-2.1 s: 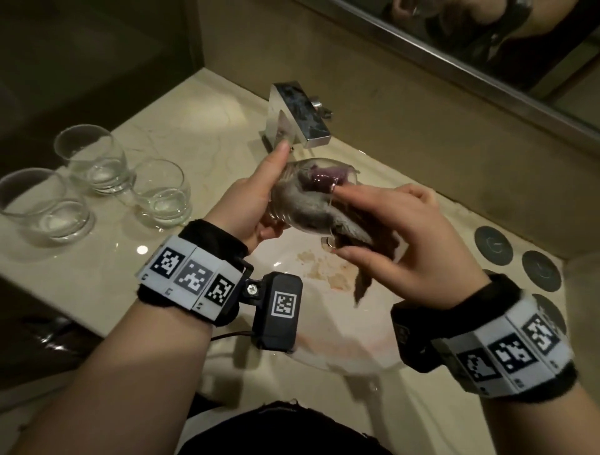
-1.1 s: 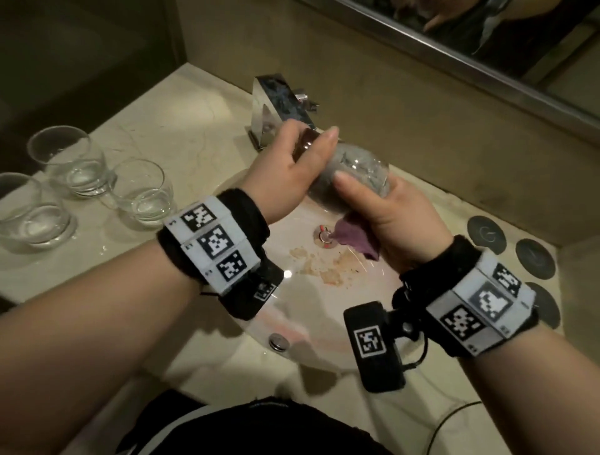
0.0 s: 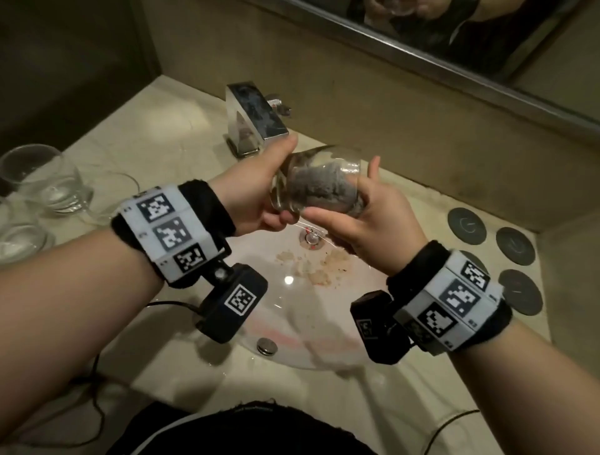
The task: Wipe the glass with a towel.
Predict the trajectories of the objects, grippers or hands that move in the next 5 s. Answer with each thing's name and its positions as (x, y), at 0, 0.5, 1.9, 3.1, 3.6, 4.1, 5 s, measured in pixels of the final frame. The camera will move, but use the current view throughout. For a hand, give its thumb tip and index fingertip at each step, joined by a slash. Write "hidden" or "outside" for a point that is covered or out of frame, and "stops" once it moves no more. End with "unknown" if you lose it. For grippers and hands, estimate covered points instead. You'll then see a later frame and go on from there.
clear drinking glass: (319, 181) (325, 171) (325, 182) (310, 179) (304, 163) (313, 173) (313, 180)
gray and purple towel: (328, 186) (337, 172) (334, 195) (322, 186) (317, 173) (326, 188) (319, 189)
left hand: (298, 130)/(320, 185) (289, 116)/(327, 163) (322, 156)/(301, 154) (291, 130)/(298, 173) (249, 108)/(308, 160) (289, 126)/(283, 138) (294, 132)/(318, 169)
right hand: (299, 204)/(308, 194) (308, 189)/(318, 177) (314, 183)/(308, 175) (291, 194)/(298, 181) (288, 194)/(297, 171) (336, 159)/(295, 156) (332, 238)/(301, 205)

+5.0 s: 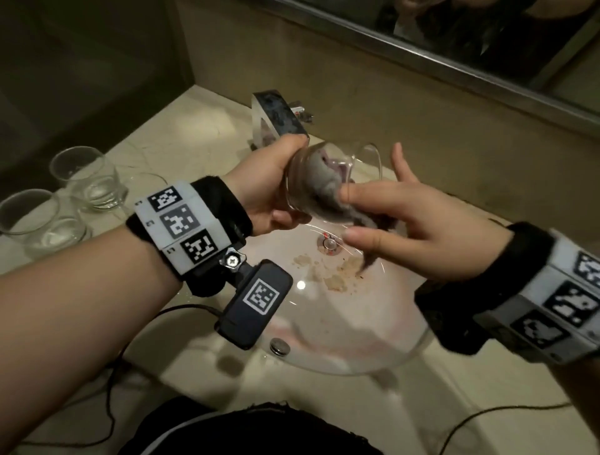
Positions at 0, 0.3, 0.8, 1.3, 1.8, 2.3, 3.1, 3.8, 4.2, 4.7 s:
clear drinking glass: (330, 183) (328, 176) (307, 165) (304, 160) (317, 158) (325, 156) (330, 144) (325, 141) (330, 155) (321, 146)
gray and purple towel: (333, 190) (322, 173) (409, 161) (342, 166) (346, 170) (332, 166) (333, 151) (335, 149) (344, 161) (326, 156)
left hand: (313, 137)/(335, 173) (311, 127)/(326, 170) (281, 121)/(300, 155) (289, 142)/(310, 158) (308, 136)/(331, 171) (308, 131)/(323, 165) (314, 96)/(330, 136) (293, 87)/(341, 153) (331, 132)/(313, 120) (289, 101)/(318, 148)
right hand: (343, 237)/(315, 206) (322, 248)/(308, 179) (407, 175)/(424, 135) (342, 201)/(333, 164) (343, 220)/(324, 150) (314, 207)/(309, 147) (314, 186)/(316, 147) (314, 173)/(321, 138) (333, 169)/(327, 159) (302, 178)/(305, 141)

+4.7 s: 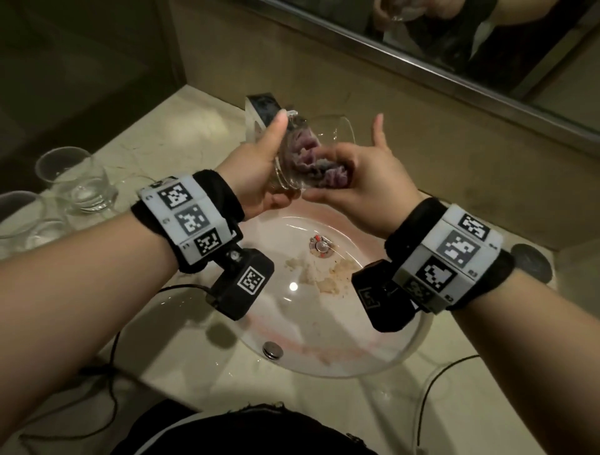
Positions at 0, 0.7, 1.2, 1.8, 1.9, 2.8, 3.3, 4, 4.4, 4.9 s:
clear drinking glass: (316, 152) (315, 156) (318, 155) (319, 158) (315, 152) (279, 188) (304, 142) (317, 137) (322, 141) (357, 109)
gray and purple towel: (321, 162) (322, 164) (328, 158) (328, 164) (326, 160) (276, 177) (335, 168) (334, 153) (338, 174) (359, 172)
left hand: (284, 107)/(312, 152) (285, 106)/(319, 159) (279, 108)/(321, 152) (304, 111)/(286, 115) (295, 117)/(295, 131) (286, 171)/(299, 176) (285, 92)/(321, 128) (320, 111)/(331, 148) (326, 139)/(342, 168) (334, 94)/(354, 130)
right hand: (297, 183)/(300, 146) (296, 189)/(298, 157) (303, 177)/(311, 152) (317, 147)/(308, 147) (321, 150)/(308, 143) (265, 163)/(278, 103) (333, 152)/(301, 162) (338, 118)/(369, 79) (347, 95)/(338, 74) (414, 107)/(336, 116)

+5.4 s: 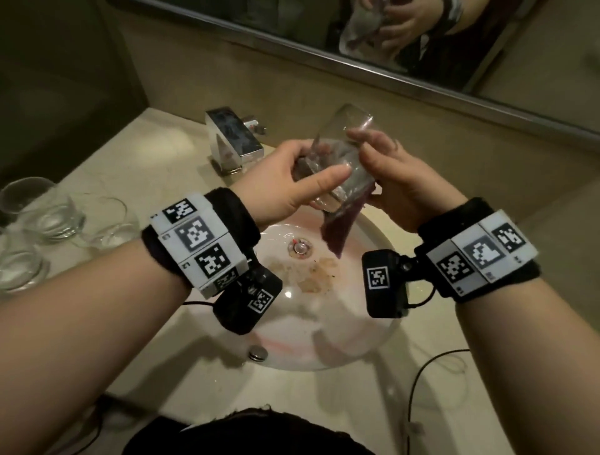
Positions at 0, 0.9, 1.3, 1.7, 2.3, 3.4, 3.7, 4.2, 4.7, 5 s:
clear drinking glass: (339, 159) (493, 250) (467, 331) (455, 320) (473, 323) stops
gray and purple towel: (342, 192) (439, 272) (416, 304) (408, 308) (378, 294) (150, 243) (151, 253) (235, 266) (385, 285) (391, 257)
clear drinking glass: (15, 263) (15, 263) (15, 263) (15, 263) (15, 263) (15, 263) outside (45, 273) (246, 242) (273, 211)
left hand: (351, 166)/(333, 152) (417, 210)/(417, 228) (430, 273)/(429, 267) (422, 282)/(423, 272) (385, 270)/(392, 261) (8, 268)/(2, 253) (6, 271)/(21, 272) (56, 273)/(51, 279) (234, 236)/(237, 237) (252, 218)/(257, 215)
right hand: (351, 160)/(341, 134) (485, 261)/(528, 233) (462, 336)/(504, 311) (449, 329)/(491, 303) (464, 303)/(515, 273) (156, 227)/(143, 221) (142, 231)/(157, 221) (250, 241)/(233, 235) (386, 265)/(371, 253) (392, 247)/(394, 236)

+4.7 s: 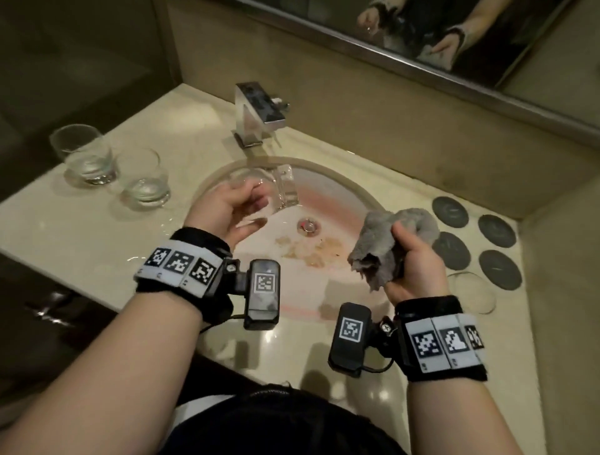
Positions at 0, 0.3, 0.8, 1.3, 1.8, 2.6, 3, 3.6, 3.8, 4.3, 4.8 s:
gray and purple towel: (386, 244) (394, 219) (263, 145) (300, 141) (313, 155) (329, 144) (324, 114) (316, 110) (304, 114) (311, 116) (291, 110)
clear drinking glass: (265, 190) (293, 166) (288, 145) (283, 122) (295, 111) (317, 86) (310, 92) (303, 69) (299, 80) (306, 94) (300, 90)
left hand: (255, 182)/(259, 181) (273, 167)/(278, 165) (262, 132)/(281, 148) (281, 126)/(296, 131) (308, 137)/(302, 136) (332, 100)/(323, 108) (304, 74)/(303, 98) (291, 43)/(309, 98) (263, 42)/(307, 84) (311, 57)/(332, 104) (293, 58)/(327, 105)
right hand: (389, 224)/(376, 216) (396, 211)/(399, 199) (302, 131)/(287, 107) (298, 118)/(317, 88) (342, 104)/(325, 115) (359, 91)/(340, 112) (325, 96)/(340, 77) (341, 71)/(347, 72) (305, 101)/(338, 65) (357, 51)/(350, 46) (314, 52)/(345, 19)

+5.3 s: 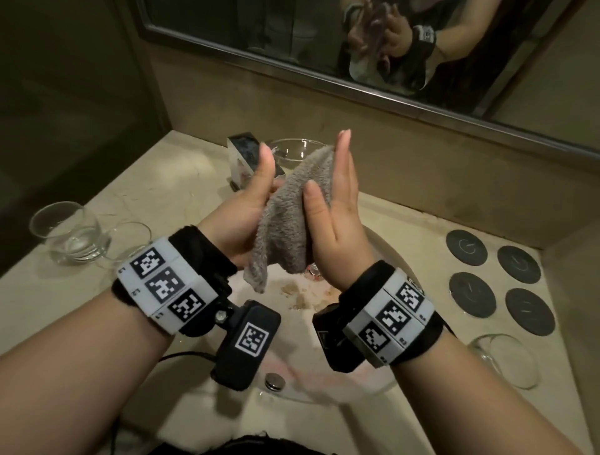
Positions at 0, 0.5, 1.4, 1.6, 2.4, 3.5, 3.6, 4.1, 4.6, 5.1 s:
gray and purple towel: (291, 216) (297, 218) (314, 232) (316, 206) (306, 211) (319, 200) (314, 211) (302, 206) (295, 183) (293, 217)
clear drinking glass: (292, 167) (300, 170) (314, 174) (307, 169) hidden (321, 154) (304, 160) (298, 154) stops
left hand: (270, 147)/(328, 188) (308, 157)/(333, 196) (281, 128)/(325, 172) (280, 131)/(305, 154) (318, 158)/(341, 182) (302, 120)/(340, 172) (288, 110)/(324, 158) (276, 110)/(312, 157) (274, 114)/(335, 149) (297, 121)/(323, 159)
right hand: (309, 181)/(346, 134) (318, 168)/(347, 119) (337, 183)/(331, 172) (337, 171)/(361, 135) (321, 172)/(346, 127) (362, 142)/(360, 121) (340, 171)/(356, 137) (336, 156)/(344, 133) (293, 181)/(322, 122) (317, 176)/(334, 147)

